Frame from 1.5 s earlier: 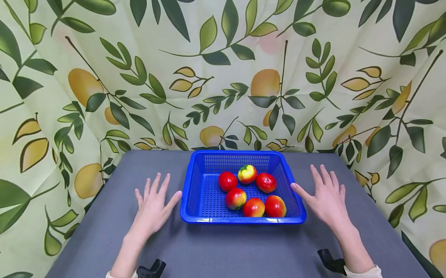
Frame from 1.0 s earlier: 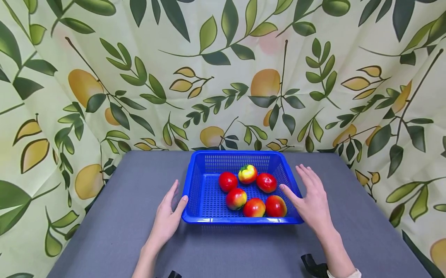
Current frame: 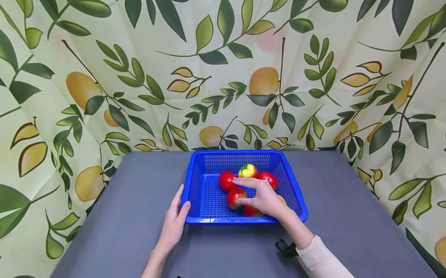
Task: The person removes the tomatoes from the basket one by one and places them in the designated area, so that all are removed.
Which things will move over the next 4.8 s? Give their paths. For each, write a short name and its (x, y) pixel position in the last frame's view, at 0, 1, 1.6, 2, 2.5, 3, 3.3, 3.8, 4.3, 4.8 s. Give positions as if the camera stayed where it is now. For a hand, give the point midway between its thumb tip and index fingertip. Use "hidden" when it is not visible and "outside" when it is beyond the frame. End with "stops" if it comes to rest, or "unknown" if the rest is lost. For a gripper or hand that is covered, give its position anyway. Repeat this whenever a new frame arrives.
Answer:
red and yellow tomato: (236, 198) (235, 198) (235, 198) (236, 198) (235, 197) (235, 197) (234, 196) (236, 193) (243, 187) (250, 182)
right hand: (237, 193) (236, 198) (237, 197) (236, 197) (236, 195) (236, 194) (236, 194) (239, 190) (248, 184) (256, 179)

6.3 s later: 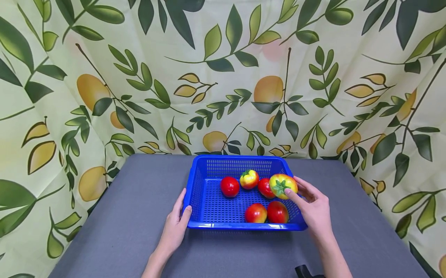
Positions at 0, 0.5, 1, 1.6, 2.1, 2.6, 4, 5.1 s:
red and yellow tomato: (283, 186) (293, 185) (313, 186) (316, 193) stops
right hand: (295, 184) (307, 182) (327, 184) (327, 191) (325, 191) (325, 190) (325, 191) (328, 188)

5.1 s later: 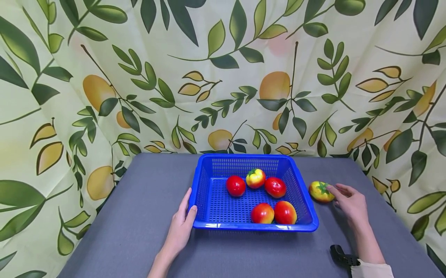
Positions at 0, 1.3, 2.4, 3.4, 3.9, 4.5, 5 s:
red and yellow tomato: (263, 214) (263, 214) (263, 214) (260, 209) (256, 207) (256, 206) (256, 203)
right hand: (338, 188) (286, 184) (260, 211) (257, 202) stops

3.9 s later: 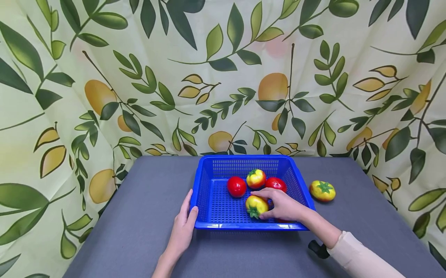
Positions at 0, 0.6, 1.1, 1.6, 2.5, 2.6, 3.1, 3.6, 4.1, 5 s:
red and yellow tomato: (257, 207) (257, 206) (257, 203) (256, 202) (259, 194) (260, 194) (262, 191) stops
right hand: (257, 207) (258, 207) (258, 204) (258, 203) (263, 195) (263, 194) (265, 192) (269, 191) stops

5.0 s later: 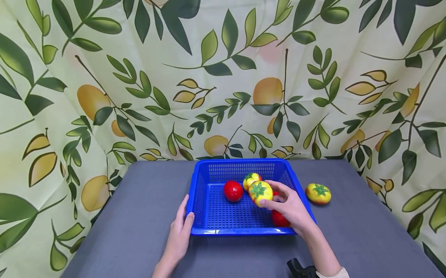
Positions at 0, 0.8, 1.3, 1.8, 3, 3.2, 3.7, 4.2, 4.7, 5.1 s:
red and yellow tomato: (261, 193) (262, 193) (262, 192) (266, 191) (282, 196) (284, 197) (291, 197) (308, 195) (322, 194) (335, 194)
right hand: (265, 193) (266, 193) (267, 192) (270, 191) (288, 195) (289, 196) (299, 195) (316, 195) (330, 194) (342, 196)

